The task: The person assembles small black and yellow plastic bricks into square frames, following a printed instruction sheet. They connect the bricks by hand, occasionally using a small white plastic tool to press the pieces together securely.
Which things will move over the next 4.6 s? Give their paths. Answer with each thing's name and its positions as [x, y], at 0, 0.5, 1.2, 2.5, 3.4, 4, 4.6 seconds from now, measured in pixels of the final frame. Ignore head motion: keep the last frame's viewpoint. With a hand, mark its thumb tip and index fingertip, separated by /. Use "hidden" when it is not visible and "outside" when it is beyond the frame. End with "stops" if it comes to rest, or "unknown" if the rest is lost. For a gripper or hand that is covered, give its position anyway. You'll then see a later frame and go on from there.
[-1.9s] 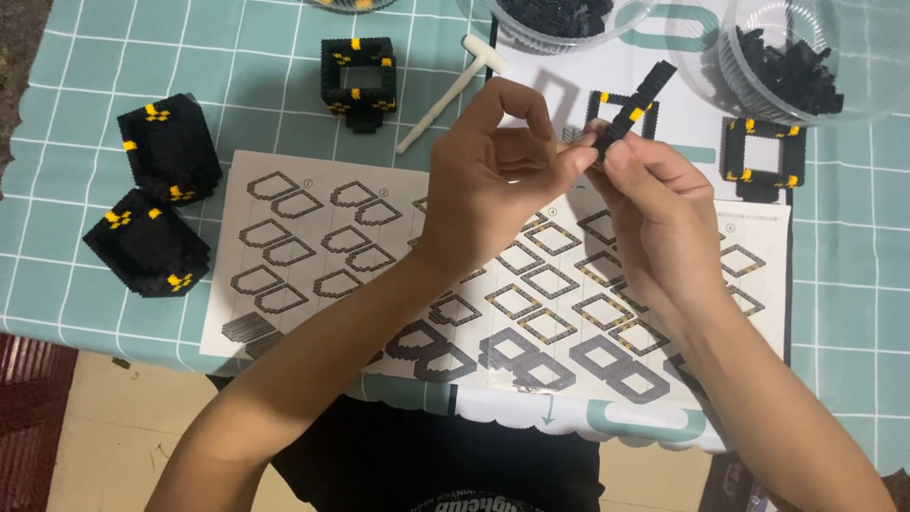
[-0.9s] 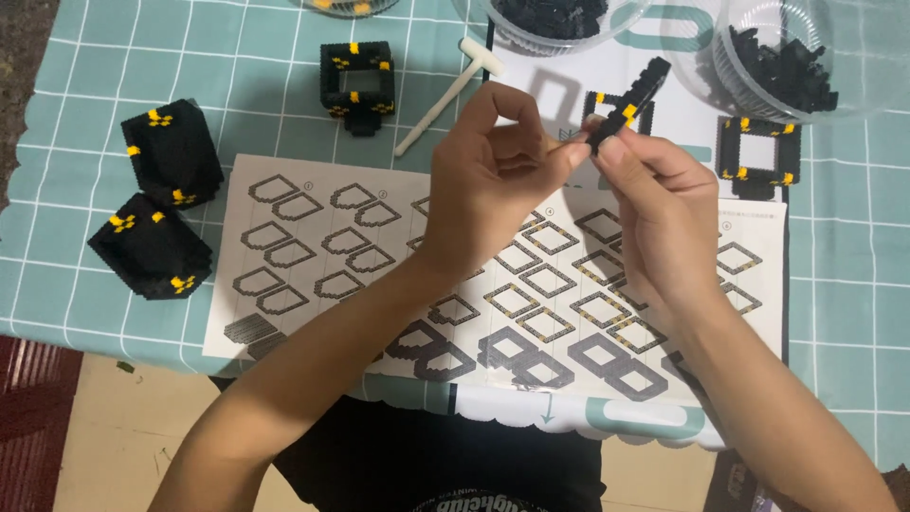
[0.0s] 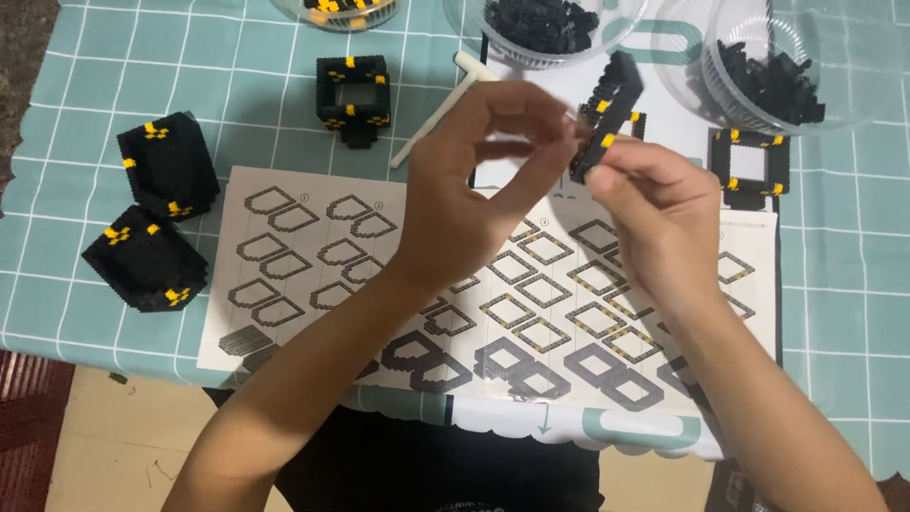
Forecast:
black square brick frame with yellow marks: [606, 117] [610, 118] [630, 143] [609, 143] [634, 139] [624, 153] [589, 134]
left hand: [565, 148]/[561, 121] [573, 185]/[549, 149] [597, 215]/[578, 183] [593, 222]/[566, 234] [606, 207]/[601, 148] [597, 213]/[580, 199] [590, 199]/[557, 197]
right hand: [592, 179]/[595, 155] [620, 188]/[609, 113] [618, 213]/[618, 160] [618, 216]/[607, 167] [608, 201]/[604, 180] [590, 214]/[601, 210] [590, 202]/[593, 186]

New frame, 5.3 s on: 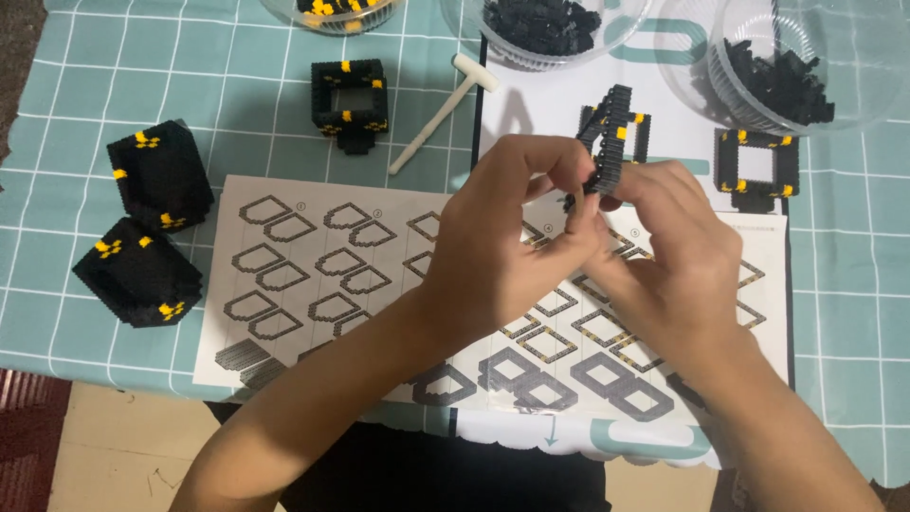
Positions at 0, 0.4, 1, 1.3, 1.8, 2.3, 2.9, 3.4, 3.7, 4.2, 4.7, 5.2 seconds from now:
black square brick frame with yellow marks: [606, 142] [608, 156] [603, 145] [612, 129] [646, 160] [596, 36] [562, 72] [566, 90] [567, 87] [564, 87] [564, 89] [566, 95]
left hand: [584, 213]/[577, 178] [555, 187]/[563, 181] [577, 172]/[562, 100] [605, 210]/[568, 120] [637, 231]/[666, 155] [594, 106]/[591, 7] [567, 115]/[567, 74] [564, 128]/[558, 100] [566, 138]/[543, 100] [563, 145]/[536, 106] [560, 145]/[533, 126] [558, 146]/[538, 129]
right hand: [589, 205]/[600, 196] [603, 215]/[602, 205] [578, 204]/[572, 189] [596, 254]/[599, 201] [695, 241]/[721, 151] [627, 86]/outside [599, 105]/[579, 73] [586, 134]/[582, 98] [588, 130]/[581, 94] [588, 129]/[577, 94] [586, 127]/[576, 94] [586, 136]/[587, 87]

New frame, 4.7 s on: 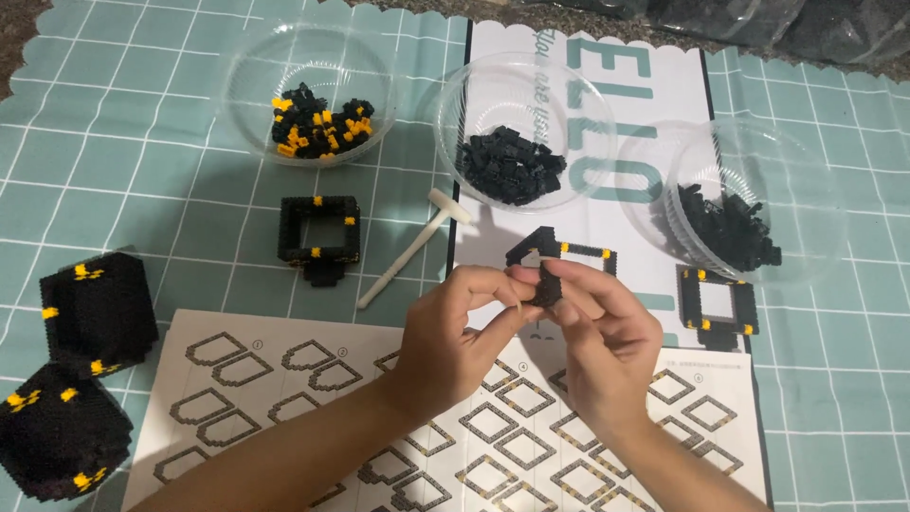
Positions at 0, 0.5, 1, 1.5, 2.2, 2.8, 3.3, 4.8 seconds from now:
black square brick frame with yellow marks: [537, 265] [539, 269] [543, 273] [541, 278] [534, 276] [536, 271] [542, 274] [546, 294]
left hand: [535, 316]/[508, 301] [533, 318]/[513, 305] [534, 321]/[514, 312] [531, 325]/[518, 320] [539, 321]/[517, 288] [536, 322]/[504, 308] [540, 320]/[511, 317] [557, 343]/[540, 349]
right hand: [561, 307]/[549, 267] [561, 311]/[560, 259] [560, 312]/[563, 264] [566, 313]/[565, 263] [555, 316]/[550, 269] [556, 313]/[549, 269] [565, 314]/[570, 248] [586, 300]/[583, 270]

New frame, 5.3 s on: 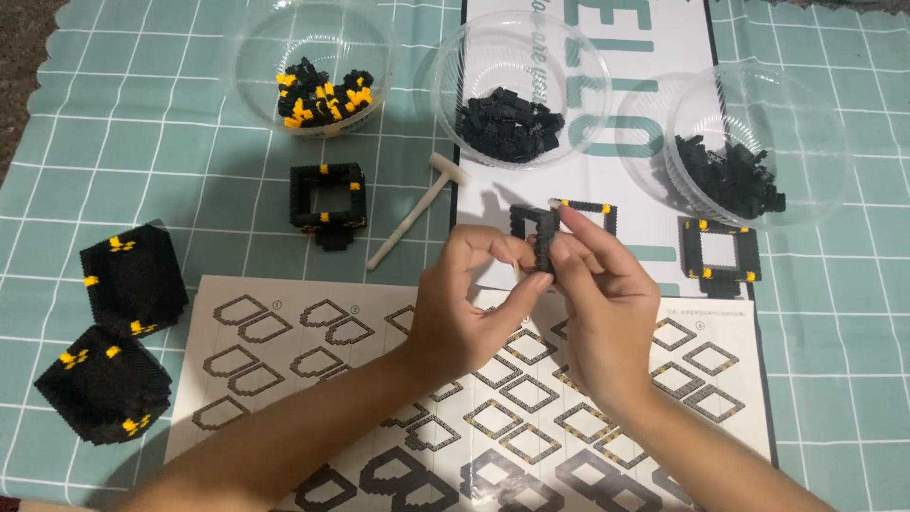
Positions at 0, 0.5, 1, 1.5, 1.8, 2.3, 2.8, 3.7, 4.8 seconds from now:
black square brick frame with yellow marks: [535, 239] [533, 245] [534, 246] [531, 222] [537, 221] [546, 228] [541, 228] [554, 241] [536, 226]
left hand: [543, 281]/[511, 260] [539, 289]/[518, 281] [534, 291]/[525, 293] [521, 262]/[515, 247] [533, 263]/[531, 269] [534, 271]/[537, 272] [532, 270]/[538, 274] [538, 278]/[554, 286] [532, 276]/[518, 238]
right hand: [562, 253]/[569, 219] [569, 253]/[550, 211] [573, 249]/[553, 231] [550, 258]/[557, 207] [560, 256]/[555, 207] [574, 243]/[555, 211] [576, 249]/[553, 216] [594, 244]/[559, 236] [563, 254]/[541, 246]

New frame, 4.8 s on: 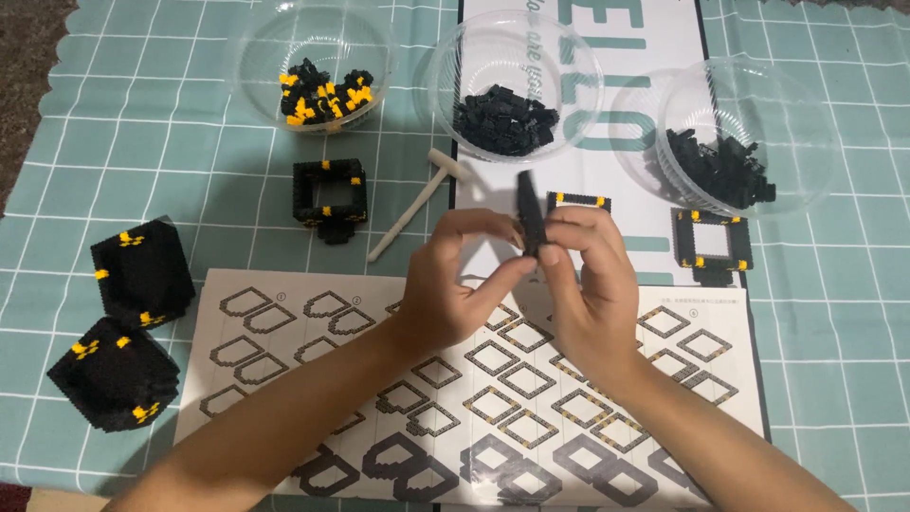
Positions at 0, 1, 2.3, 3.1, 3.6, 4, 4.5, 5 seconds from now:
black square brick frame with yellow marks: [529, 215] [538, 214] [556, 234] [562, 244] [560, 213] [532, 216] [543, 211] [544, 225]
left hand: [526, 264]/[512, 226] [518, 249]/[507, 266] [543, 281]/[533, 291] [558, 298]/[553, 303] [526, 260]/[518, 232] [525, 266]/[526, 231] [525, 250]/[534, 234] [537, 255]/[546, 260]
right hand: [556, 241]/[534, 234] [558, 233]/[533, 233] [596, 224]/[557, 230] [612, 239]/[562, 262] [597, 237]/[550, 240] [548, 257]/[523, 245] [560, 259]/[524, 247] [577, 255]/[536, 263]

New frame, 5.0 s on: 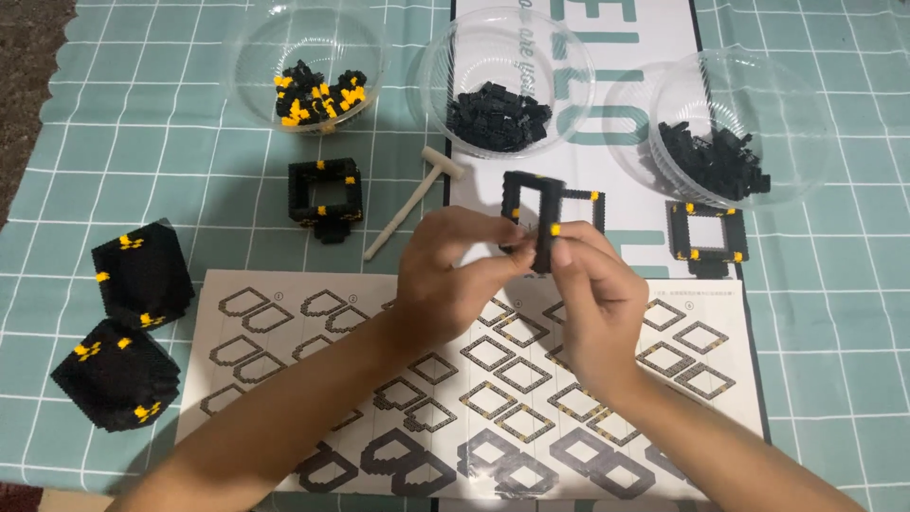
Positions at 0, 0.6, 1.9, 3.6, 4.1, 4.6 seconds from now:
black square brick frame with yellow marks: [535, 219] [553, 187] [567, 197] [566, 207] [513, 276] [471, 224]
plain black square brick frame: [526, 219] [478, 174] [492, 281] stops
left hand: [528, 248]/[536, 253] [488, 205]/[480, 199] [505, 315]/[506, 271] unknown
right hand: [568, 248]/[529, 257] [583, 212]/[544, 211] [610, 216]/[573, 222] [622, 206]/[581, 230] [557, 241]/[525, 276] [480, 324]/[528, 244]

